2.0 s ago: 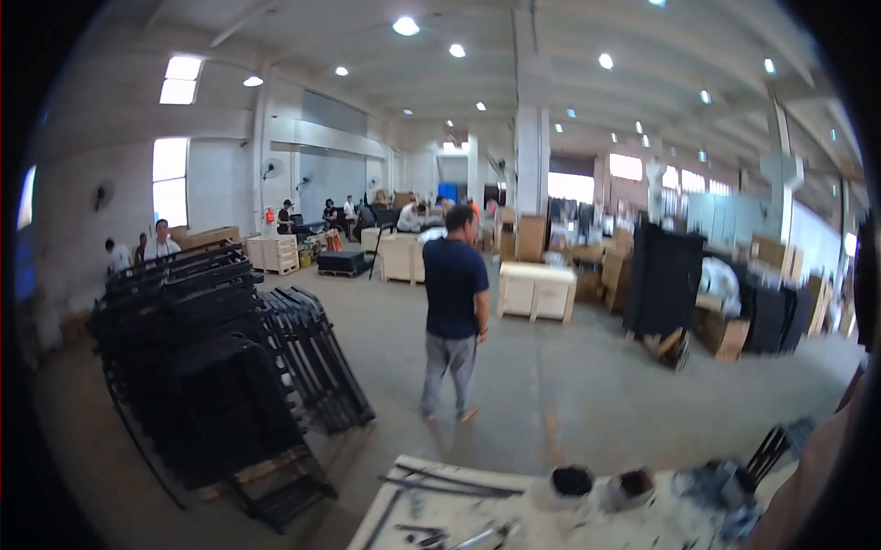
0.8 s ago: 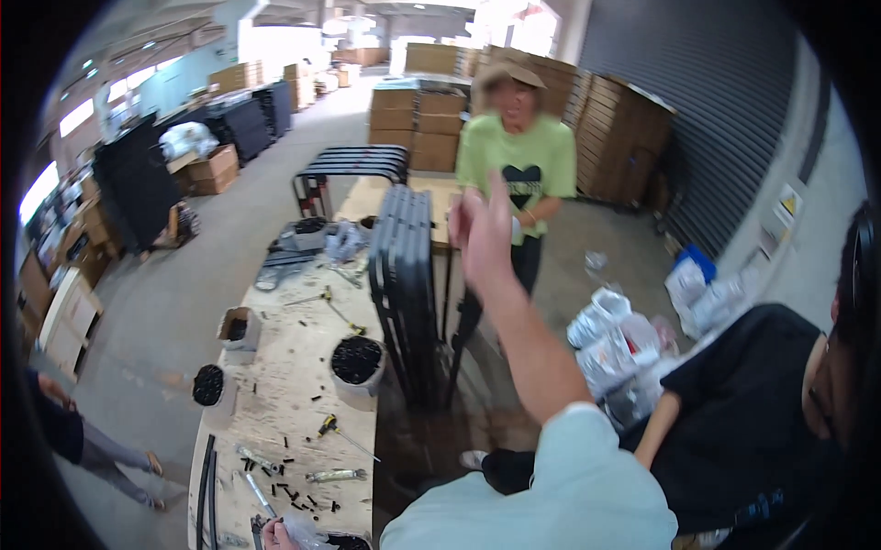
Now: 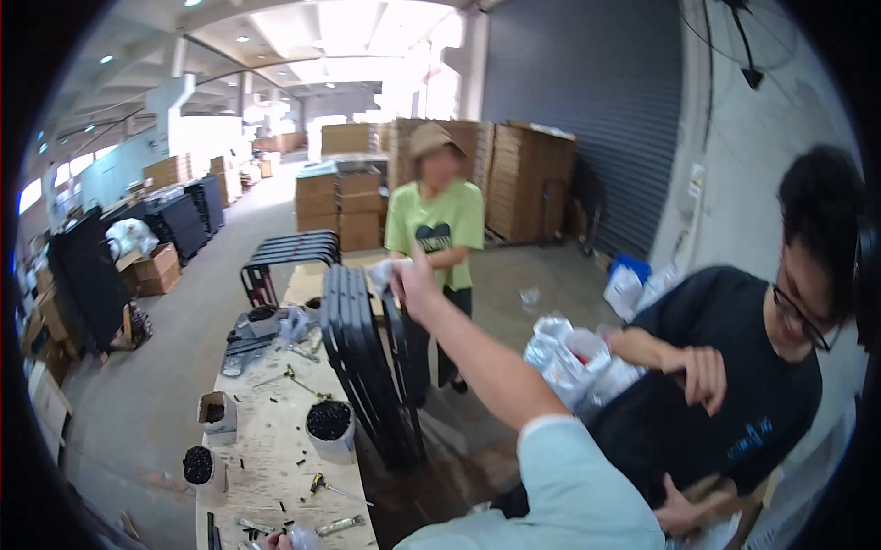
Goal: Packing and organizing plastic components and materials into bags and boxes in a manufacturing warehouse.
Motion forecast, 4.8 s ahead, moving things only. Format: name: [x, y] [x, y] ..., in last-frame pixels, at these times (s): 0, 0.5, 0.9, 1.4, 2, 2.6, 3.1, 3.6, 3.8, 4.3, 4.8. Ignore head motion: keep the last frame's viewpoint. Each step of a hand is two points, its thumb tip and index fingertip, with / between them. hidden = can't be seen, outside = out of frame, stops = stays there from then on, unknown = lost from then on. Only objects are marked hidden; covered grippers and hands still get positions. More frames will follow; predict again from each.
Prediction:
clear plastic bag: [300, 540] [316, 539] [328, 537] outside outside outside outside outside outside [387, 475] outside
left hand: [277, 542]/[275, 538] [289, 517]/[286, 510] [300, 516]/[299, 512] [319, 542]/[317, 537] outside outside outside outside outside [355, 462]/[327, 452] outside
right hand: [377, 269]/[387, 252] [431, 240]/[437, 235] [435, 252]/[444, 240] [412, 331]/[415, 311] [333, 335]/[327, 330] [338, 465]/[335, 464] [331, 486]/[326, 486] [329, 512]/[327, 515] [331, 518]/[325, 519] [322, 507]/[322, 511] [348, 528]/[343, 524]

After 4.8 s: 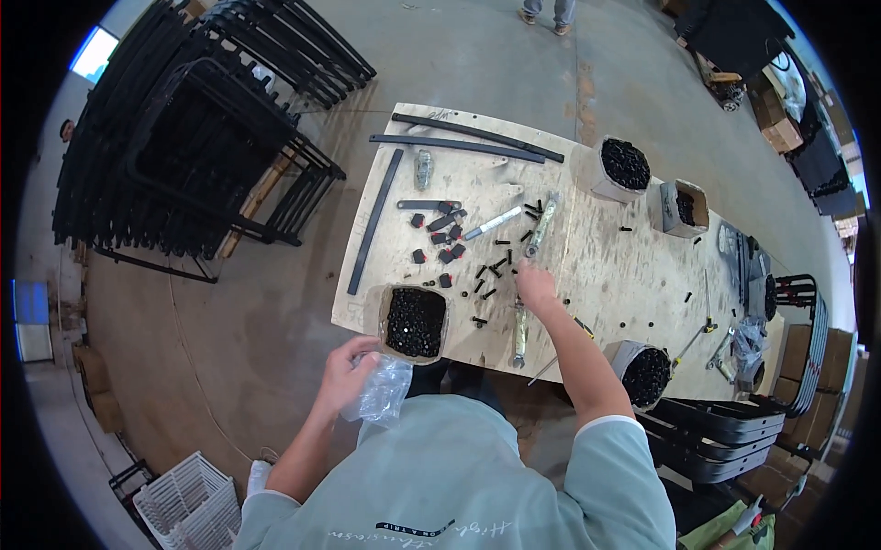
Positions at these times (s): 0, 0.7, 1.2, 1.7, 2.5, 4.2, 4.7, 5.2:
clear plastic bag: [381, 389] [398, 387] [403, 409] [409, 410] [412, 393] [292, 284] [282, 283] [285, 313]
handful of black bolts: [501, 260] [514, 257] [505, 247] [516, 229] [522, 234] [637, 364] hidden hidden
left hand: [377, 359]/[379, 343] [388, 358]/[387, 343] [392, 379]/[389, 364] [393, 383]/[391, 370] [394, 365]/[391, 353] [280, 243]/[295, 245] [272, 238]/[288, 242] [300, 257]/[312, 261]
right hand: [519, 276]/[526, 273] [527, 254]/[535, 252] [514, 244]/[517, 239] [530, 231]/[536, 223] [535, 235]/[540, 229] [375, 366]/[381, 359] [604, 381]/[607, 369] [640, 356]/[647, 345]

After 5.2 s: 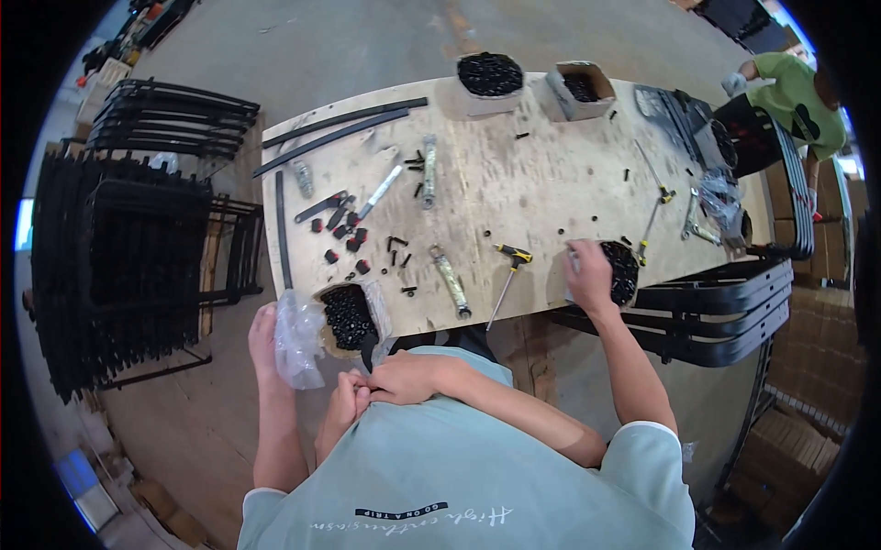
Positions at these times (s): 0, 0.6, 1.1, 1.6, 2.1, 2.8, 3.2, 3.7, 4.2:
clear plastic bag: [299, 340] [341, 338] [354, 352] [369, 343] [375, 349] [379, 345] [415, 313] [428, 284] [420, 295]
handful of black bolts: [399, 254] [399, 254] [408, 260] [425, 247] [457, 234] [447, 223] hidden hidden hidden
left hand: [293, 285]/[306, 285] [307, 307]/[317, 304] [321, 323]/[330, 318] [337, 314]/[346, 313] [343, 319]/[353, 316] [349, 319]/[357, 317] [386, 291]/[392, 287] [401, 259]/[405, 256] [391, 275]/[396, 271]
right hand: [657, 272]/[661, 258] [475, 282]/[475, 274] [492, 257]/[489, 252] [504, 236]/[498, 229] [509, 208]/[506, 206] [489, 205]/[499, 207] [503, 226]/[513, 224] [510, 208]/[518, 203] [515, 195]/[519, 191]

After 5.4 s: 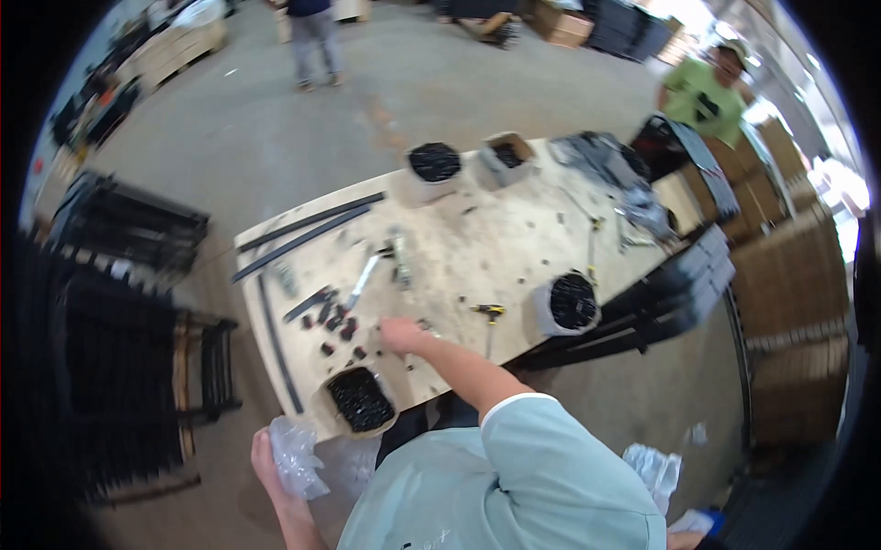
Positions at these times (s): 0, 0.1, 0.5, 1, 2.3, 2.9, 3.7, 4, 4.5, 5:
clear plastic bag: [296, 456] [287, 439] [290, 397] [287, 395] [279, 497] [283, 449] [284, 472] [292, 468] [294, 480] [295, 464]
handful of black bolts: hidden [386, 324] [555, 306] hidden hidden hidden hidden hidden hidden hidden
left hand: [265, 431]/[277, 429] [258, 414]/[270, 413] [268, 363]/[281, 365] [262, 351]/[275, 355] [248, 471]/[261, 472] [248, 417]/[265, 418] [256, 438]/[272, 442] [268, 452]/[272, 444] [268, 459]/[276, 455] [265, 462]/[273, 458]
right hand: [389, 335]/[391, 331] [387, 332]/[390, 332] [558, 304]/[555, 303] [520, 317]/[525, 309] [449, 255]/[448, 248] [521, 276]/[521, 273] [593, 262]/[598, 261] [599, 268]/[603, 269] [519, 215]/[519, 210] [467, 186]/[471, 180]

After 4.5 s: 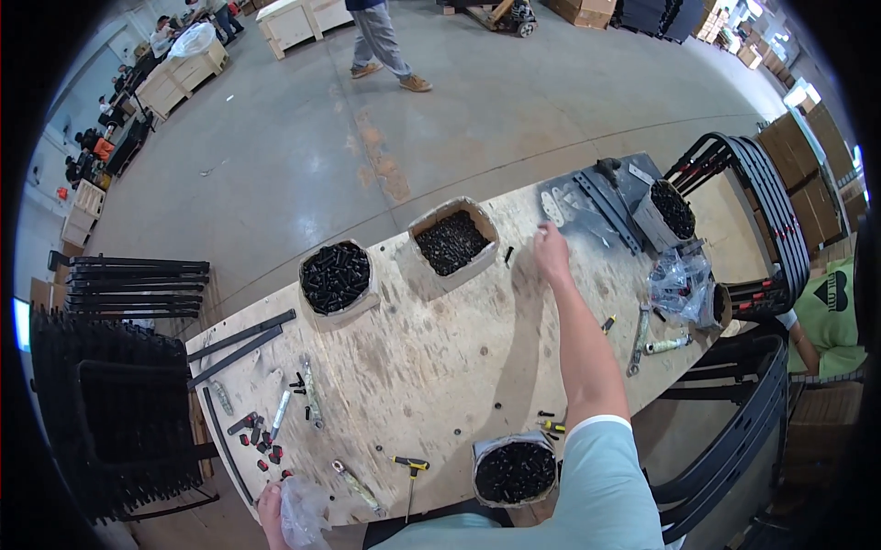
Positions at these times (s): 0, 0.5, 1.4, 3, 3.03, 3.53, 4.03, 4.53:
clear plastic bag: [303, 511] [299, 502] [297, 500] [267, 469] [266, 470] [317, 471] [345, 487] [383, 527]
handful of black bolts: hidden hidden [569, 250] hidden hidden hidden [521, 278] [434, 227]
left hand: [278, 493]/[287, 488] [270, 502]/[280, 495] [270, 469]/[286, 470] [241, 445]/[253, 439] [242, 444]/[254, 437] [285, 448]/[297, 446] [315, 467]/[323, 465] [349, 510]/[357, 508]
right hand: [537, 229]/[538, 223] [474, 203]/[480, 194] [566, 241]/[559, 246] [544, 374]/[548, 377] [550, 376]/[555, 383] [579, 367]/[583, 362] [517, 264]/[512, 267] [426, 224]/[427, 220]

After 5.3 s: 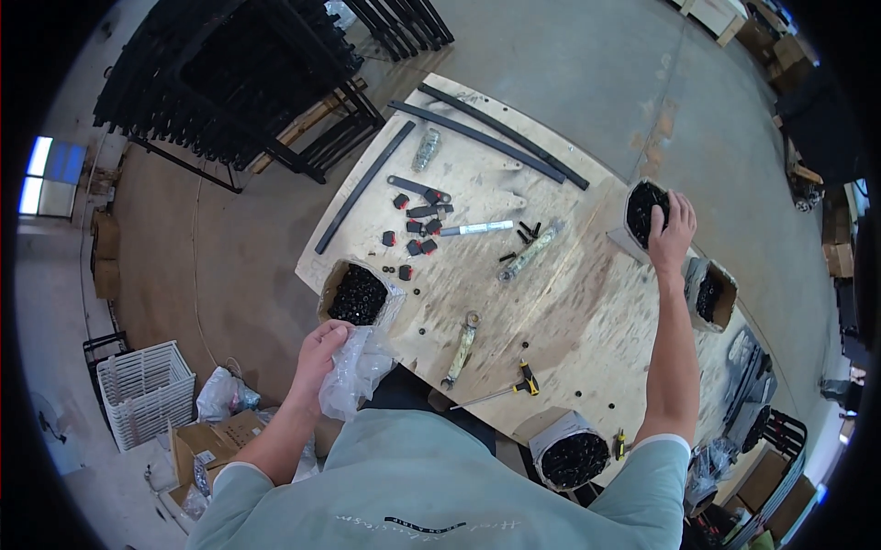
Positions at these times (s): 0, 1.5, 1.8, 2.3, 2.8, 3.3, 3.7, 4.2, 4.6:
clear plastic bag: [355, 371] [419, 328] [419, 326] [368, 333] [348, 370] [380, 362] [355, 359] [344, 345] [357, 346]
tape-wrapped metal wrench: [530, 252] [553, 266] [561, 264] stops
handful of black bolts: [526, 234] [552, 248] [580, 253] [649, 249] [642, 216] hidden hidden hidden hidden
left hand: [344, 329]/[352, 330] [410, 297]/[416, 298] [412, 293]/[419, 294] [364, 295]/[371, 299] [338, 331]/[346, 333] [367, 319]/[376, 322] [330, 315]/[343, 315] [327, 309]/[336, 310] [332, 316]/[341, 312]
right hand: [657, 207]/[668, 192] [560, 241]/[560, 236] [587, 242]/[584, 241] [655, 238]/[652, 245] [640, 211]/[643, 208] [592, 232]/[591, 223] [547, 244]/[543, 238] [684, 239]/[686, 235] [684, 223]/[691, 217]

